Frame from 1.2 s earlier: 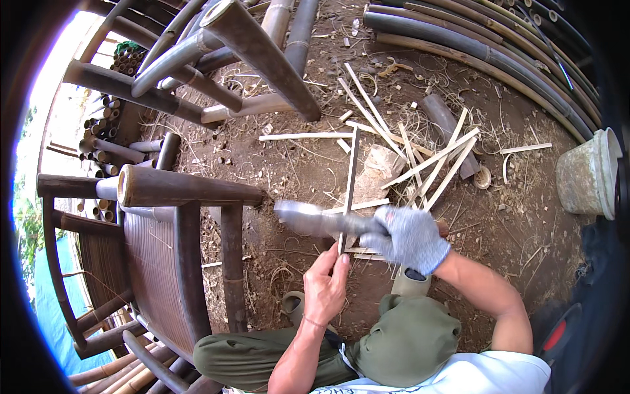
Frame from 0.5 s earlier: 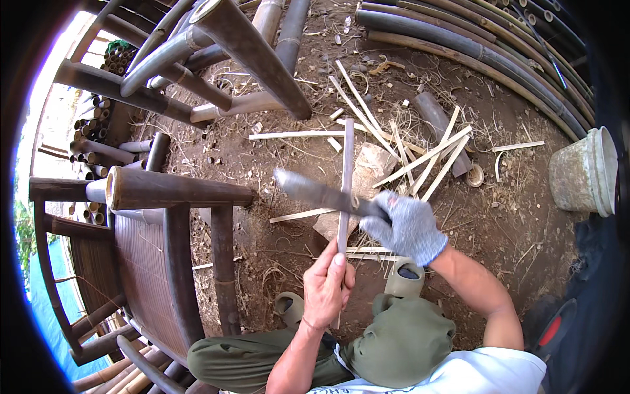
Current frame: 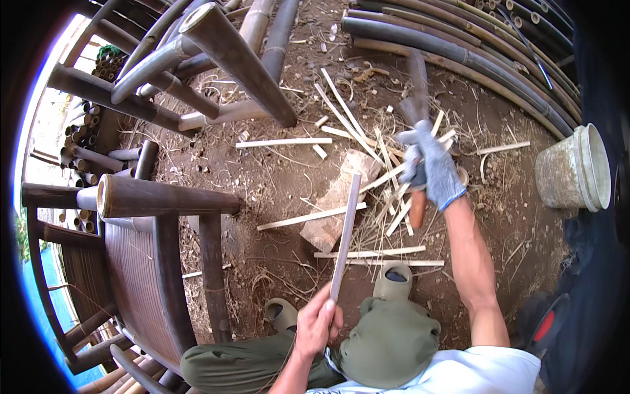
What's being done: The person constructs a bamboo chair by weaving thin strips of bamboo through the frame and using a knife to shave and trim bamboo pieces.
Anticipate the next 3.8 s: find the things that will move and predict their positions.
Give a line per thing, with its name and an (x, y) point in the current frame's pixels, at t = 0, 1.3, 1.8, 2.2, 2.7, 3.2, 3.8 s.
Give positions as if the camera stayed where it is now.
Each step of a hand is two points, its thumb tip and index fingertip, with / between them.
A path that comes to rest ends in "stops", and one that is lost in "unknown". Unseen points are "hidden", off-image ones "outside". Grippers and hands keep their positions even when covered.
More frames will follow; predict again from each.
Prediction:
large machete knife: (419, 106) (355, 190) (350, 195) (346, 192) (373, 198) (360, 209) (350, 195)
thin bamboo strip with dark skin: (345, 244) (351, 211) (344, 229) (342, 228) hidden hidden (335, 180)
left hand: (331, 302)/(335, 282) (349, 221)/(340, 204) (349, 226)/(343, 206) (351, 221)/(341, 200) (410, 94)/(390, 102) (360, 194)/(362, 200) (275, 199)/(291, 198)
right hand: (424, 127)/(402, 143) (393, 267)/(390, 241) (391, 273)/(387, 244) (389, 262)/(388, 240) (382, 222)/(388, 213) (362, 216)/(373, 220) (364, 219)/(373, 224)

